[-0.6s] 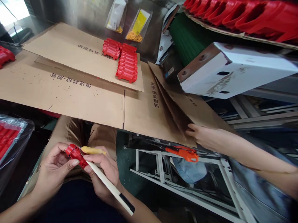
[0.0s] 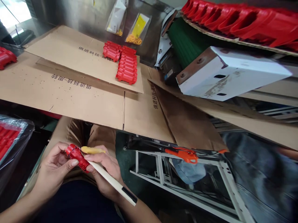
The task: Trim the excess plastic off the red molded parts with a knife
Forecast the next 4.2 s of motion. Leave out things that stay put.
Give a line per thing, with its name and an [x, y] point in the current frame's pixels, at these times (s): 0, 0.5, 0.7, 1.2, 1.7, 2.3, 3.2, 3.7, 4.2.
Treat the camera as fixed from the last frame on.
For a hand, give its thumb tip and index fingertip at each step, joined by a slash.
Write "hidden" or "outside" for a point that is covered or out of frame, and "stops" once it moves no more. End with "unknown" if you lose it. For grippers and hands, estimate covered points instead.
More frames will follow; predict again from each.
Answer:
cream utility knife: [112, 181] [131, 161] [110, 153] [114, 188] [113, 185] [115, 183] [103, 151] [119, 178] [108, 185]
red molded plastic tube: [78, 157] [75, 164] [75, 162] [69, 154] [69, 156] [67, 156] [71, 153] [73, 153] [77, 161]
left hand: [78, 157]/[73, 154] [77, 152]/[78, 144] [67, 151]/[83, 148] [75, 155]/[75, 149] [73, 157]/[73, 151] [72, 156]/[71, 149] [77, 157]/[70, 142] [73, 152]/[69, 139] [79, 158]/[74, 148]
right hand: [87, 168]/[84, 160] [105, 150]/[101, 150] [87, 153]/[89, 159] [89, 169]/[85, 162] [87, 170]/[82, 163] [88, 171]/[86, 165] [95, 149]/[91, 149] [95, 168]/[91, 161] [86, 169]/[81, 160]

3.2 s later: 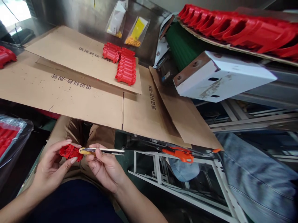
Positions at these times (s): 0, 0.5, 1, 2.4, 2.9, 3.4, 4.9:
cream utility knife: [102, 151] [119, 176] [108, 183] [111, 188] [110, 191] [129, 158] hidden
red molded plastic tube: [71, 152] [73, 153] [78, 159] [77, 162] [75, 159] [72, 157] [6, 57]
left hand: [77, 156]/[70, 142] [73, 151]/[69, 138] [79, 157]/[74, 147] [78, 162]/[74, 150] [76, 162]/[69, 151] [70, 147]/[75, 136] [24, 63]/[17, 63]
right hand: [95, 148]/[91, 148] [95, 166]/[91, 159] [86, 168]/[82, 159] [88, 170]/[85, 162] [88, 167]/[84, 162] [111, 159]/[104, 163] unknown

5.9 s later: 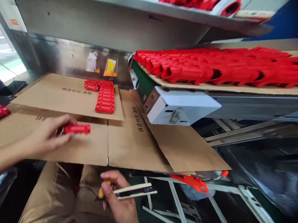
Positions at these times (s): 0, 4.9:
cream utility knife: [129, 192] outside
red molded plastic tube: [76, 129] [112, 192]
left hand: [74, 132]/[77, 127] [123, 93]/[117, 88]
right hand: [101, 182]/[97, 178] [124, 201]/[122, 196]

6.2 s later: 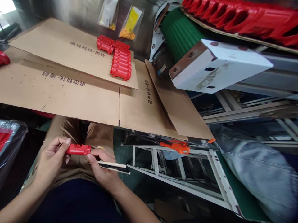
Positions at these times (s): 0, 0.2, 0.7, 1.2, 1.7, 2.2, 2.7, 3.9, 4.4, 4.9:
cream utility knife: [111, 165] [109, 170] [108, 174] [113, 150] [109, 185] [107, 190] [110, 185] [105, 184] [107, 188] [108, 187]
red molded plastic tube: [78, 149] [77, 149] [78, 147] [71, 146] [72, 146] [71, 147] [71, 149] [74, 153] stops
left hand: [74, 140]/[71, 144] [80, 144]/[72, 142] [73, 141]/[73, 133] [69, 142]/[69, 128] [69, 141]/[70, 134] [70, 143]/[70, 134] [69, 143]/[71, 134] [78, 155]/[73, 151] stops
right hand: [89, 154]/[87, 157] [88, 156]/[86, 159] [87, 157]/[84, 159] [95, 143]/[94, 152] [87, 167]/[81, 161] [82, 175]/[75, 168] [83, 173]/[77, 168] [85, 163]/[79, 156] [87, 164]/[81, 159] [85, 166]/[81, 159]

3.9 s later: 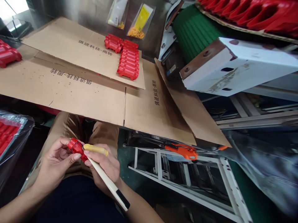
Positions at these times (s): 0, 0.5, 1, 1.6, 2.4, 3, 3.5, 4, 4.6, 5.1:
cream utility knife: [108, 182] [110, 186] [110, 185] [116, 145] [116, 179] [116, 179] [117, 181] [113, 192] [119, 156] [113, 148]
red molded plastic tube: [78, 149] [79, 151] [80, 151] [80, 160] [72, 151] [72, 152] [71, 152] [74, 147] [76, 147] [77, 155]
left hand: [82, 152]/[77, 147] [82, 153]/[76, 149] [82, 153]/[77, 149] [80, 145]/[85, 142] [81, 151]/[76, 145] [80, 152]/[76, 145] [79, 151]/[75, 145] [77, 145]/[72, 137] [79, 146]/[72, 132] [79, 163]/[72, 145]
right hand: [88, 159]/[83, 153] [90, 161]/[85, 155] [88, 162]/[84, 155] [93, 147]/[94, 149] [89, 165]/[86, 157] [90, 164]/[87, 159] [92, 164]/[89, 160] [92, 164]/[85, 160] [97, 153]/[96, 150] [102, 147]/[99, 146]

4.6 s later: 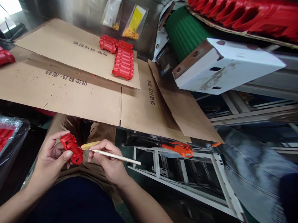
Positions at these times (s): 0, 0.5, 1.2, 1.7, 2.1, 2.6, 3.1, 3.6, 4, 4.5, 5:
cream utility knife: [115, 156] [109, 149] [117, 168] [106, 186] [106, 182] [114, 191] [109, 189] [101, 201] [121, 173] [109, 179] [109, 177]
red molded plastic tube: [72, 149] [73, 157] [70, 146] [72, 145] [76, 150] [76, 150] [77, 150] [77, 150] [76, 149] [79, 153] [78, 154]
left hand: [75, 148]/[68, 133] [76, 165]/[68, 147] [69, 140]/[71, 130] [71, 140]/[74, 132] [73, 143]/[79, 137] [75, 143]/[80, 137] [76, 142]/[82, 137] [76, 143]/[80, 138] [74, 143]/[79, 136] [80, 152]/[77, 143] [82, 154]/[76, 144]
right hand: [93, 153]/[91, 151] [97, 147]/[95, 146] [96, 156]/[92, 153] [81, 173]/[75, 167] [82, 175]/[77, 170] [95, 159]/[89, 156] [82, 175]/[76, 170] [80, 171]/[74, 170] [100, 153]/[96, 148] [88, 160]/[83, 154] [88, 159]/[83, 152]

